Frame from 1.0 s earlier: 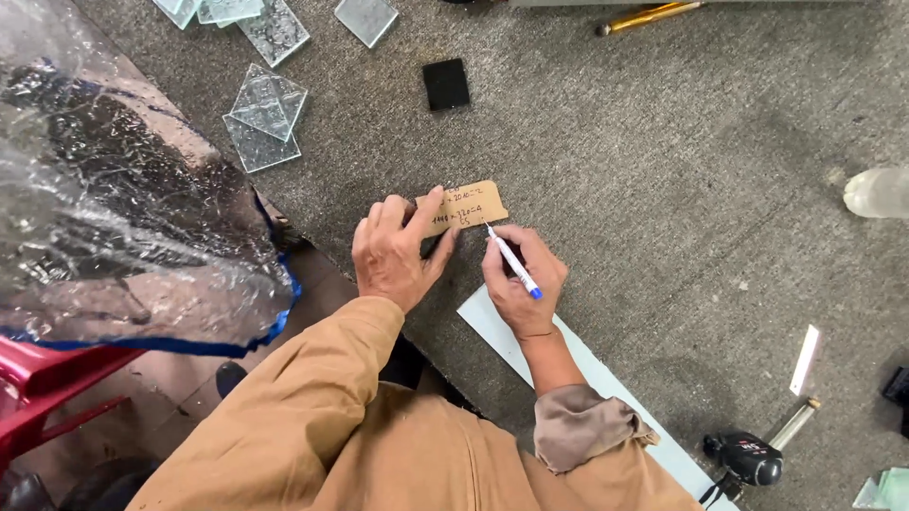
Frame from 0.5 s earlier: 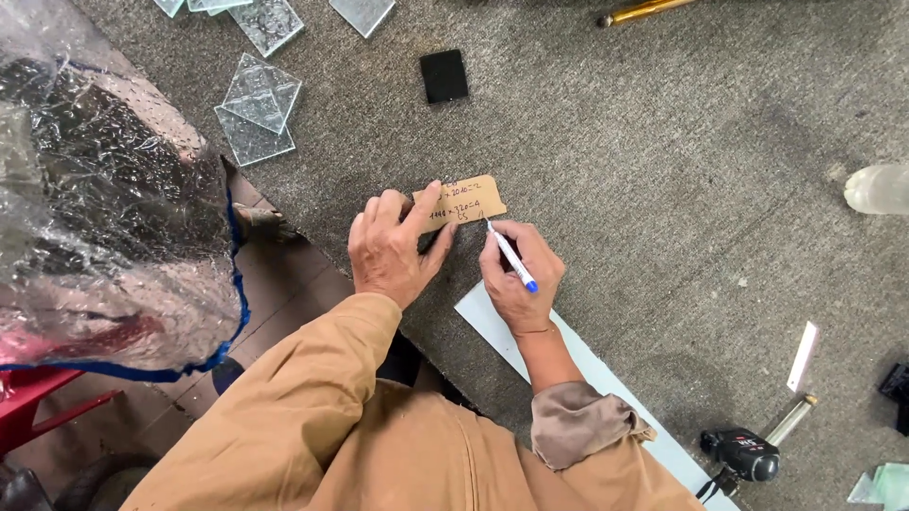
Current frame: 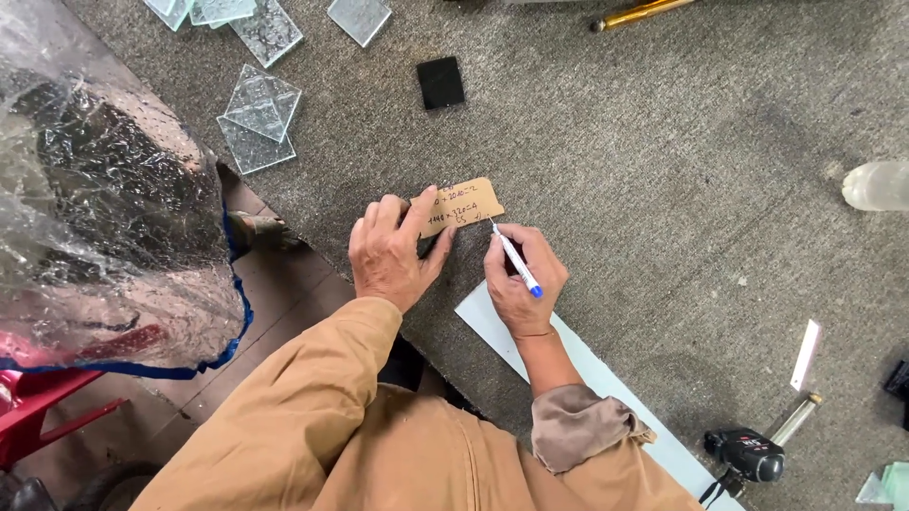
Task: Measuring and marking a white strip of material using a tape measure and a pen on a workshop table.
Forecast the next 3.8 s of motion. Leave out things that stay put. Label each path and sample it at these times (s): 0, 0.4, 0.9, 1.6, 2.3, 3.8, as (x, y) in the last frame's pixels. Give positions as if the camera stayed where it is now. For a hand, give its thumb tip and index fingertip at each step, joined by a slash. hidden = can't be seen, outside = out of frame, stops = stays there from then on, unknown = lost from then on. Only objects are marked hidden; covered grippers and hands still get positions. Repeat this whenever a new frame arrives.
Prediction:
white pen with blue end: (518, 263) (516, 259) (515, 256) (515, 256) (516, 258) (609, 384)
left hand: (450, 228)/(434, 192) (450, 228)/(434, 192) (451, 228)/(432, 192) (450, 228)/(431, 192) (449, 229)/(432, 193) (431, 228)/(392, 204)
right hand: (498, 234)/(496, 229) (497, 232)/(495, 228) (495, 231)/(495, 228) (496, 231)/(494, 229) (498, 230)/(496, 228) (597, 359)/(596, 341)

